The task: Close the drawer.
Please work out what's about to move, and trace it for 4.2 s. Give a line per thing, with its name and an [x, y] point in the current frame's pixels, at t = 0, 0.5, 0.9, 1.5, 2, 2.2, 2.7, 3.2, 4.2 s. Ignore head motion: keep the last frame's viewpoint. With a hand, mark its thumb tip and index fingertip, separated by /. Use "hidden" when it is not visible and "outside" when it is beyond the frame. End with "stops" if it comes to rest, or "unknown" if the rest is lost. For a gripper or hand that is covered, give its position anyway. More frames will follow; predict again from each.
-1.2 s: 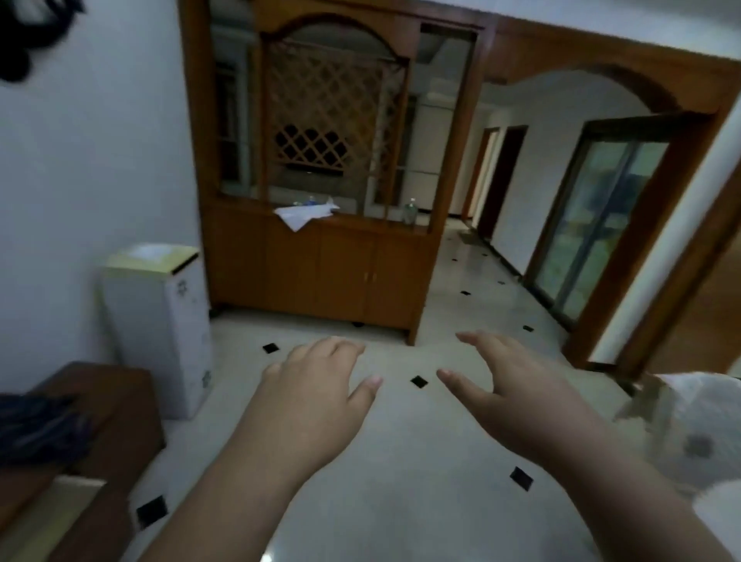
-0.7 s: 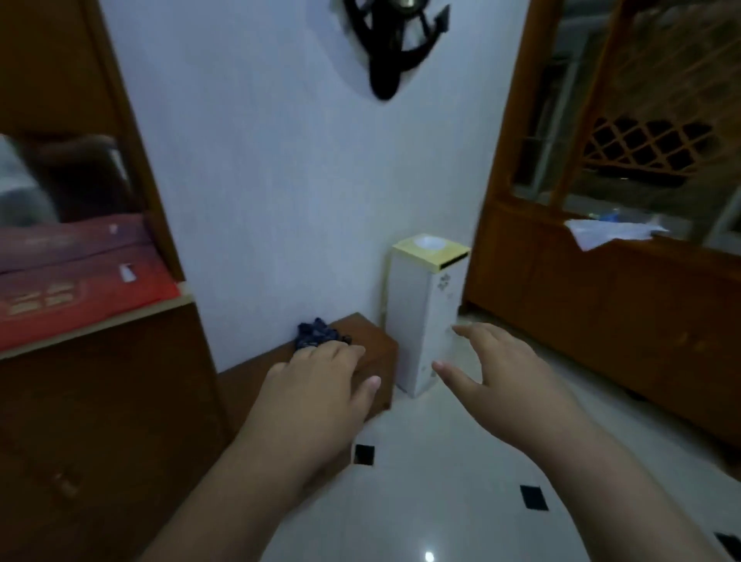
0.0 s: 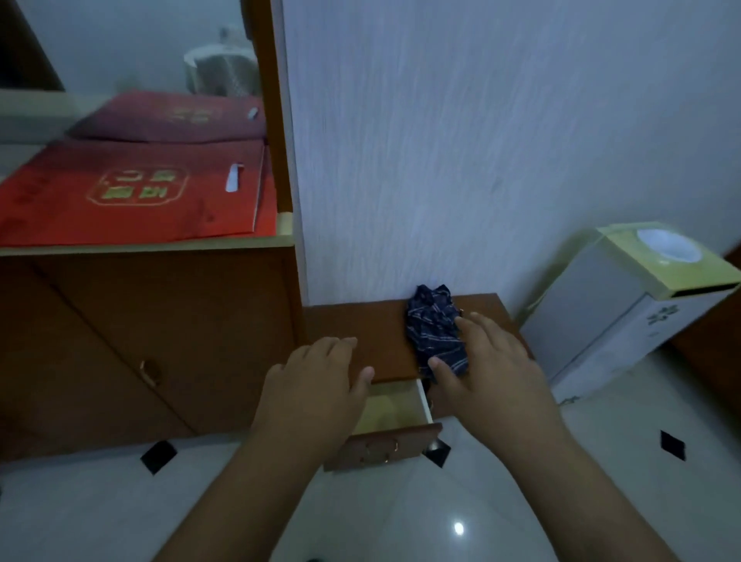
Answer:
upper wooden drawer with brass handle: [386, 429] [386, 429] [386, 429] [376, 404] [372, 394] stops
left hand: [372, 363]/[356, 330] [362, 386]/[358, 372] [344, 435]/[346, 440] [360, 433]/[344, 409] [359, 415]/[343, 389] [358, 418]/[343, 390] [345, 443]/[348, 443] [346, 443]/[348, 443] [354, 442]/[345, 418]
right hand: [431, 356]/[457, 315] [423, 379]/[426, 382] [432, 426]/[430, 446] [404, 429]/[408, 409] [393, 405]/[405, 384] [394, 408]/[404, 384] [413, 429]/[407, 433] [406, 434]/[402, 435] [388, 429]/[403, 412]

